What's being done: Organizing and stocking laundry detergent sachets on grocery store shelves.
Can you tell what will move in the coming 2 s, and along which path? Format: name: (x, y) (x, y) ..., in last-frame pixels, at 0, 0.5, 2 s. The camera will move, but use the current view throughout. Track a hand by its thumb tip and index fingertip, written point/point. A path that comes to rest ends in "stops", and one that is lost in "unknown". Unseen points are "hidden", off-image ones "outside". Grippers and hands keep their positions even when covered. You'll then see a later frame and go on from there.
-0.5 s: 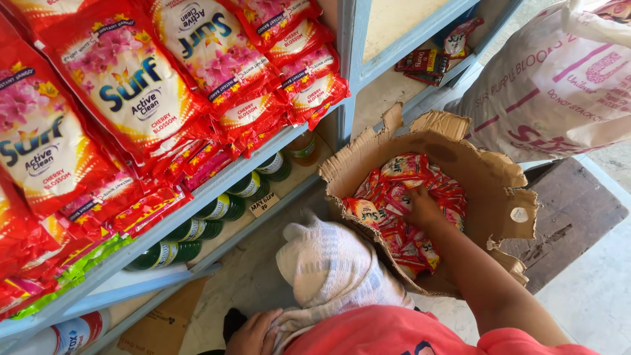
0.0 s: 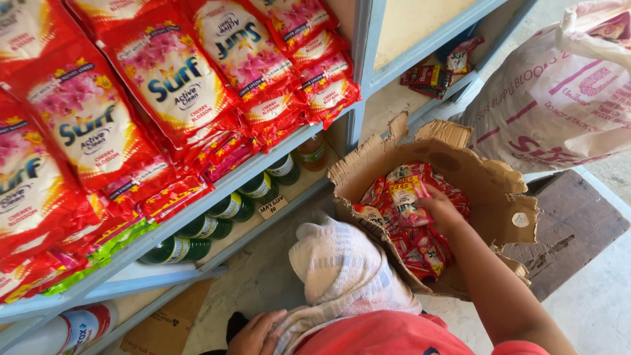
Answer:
pink detergent sachet strip: (408, 193) (305, 247) (240, 308)
left hand: (278, 330)/(282, 311) (276, 319)/(270, 287) outside/(189, 350)
right hand: (416, 204)/(413, 185) (320, 249)/(311, 223) (229, 298)/(220, 283)

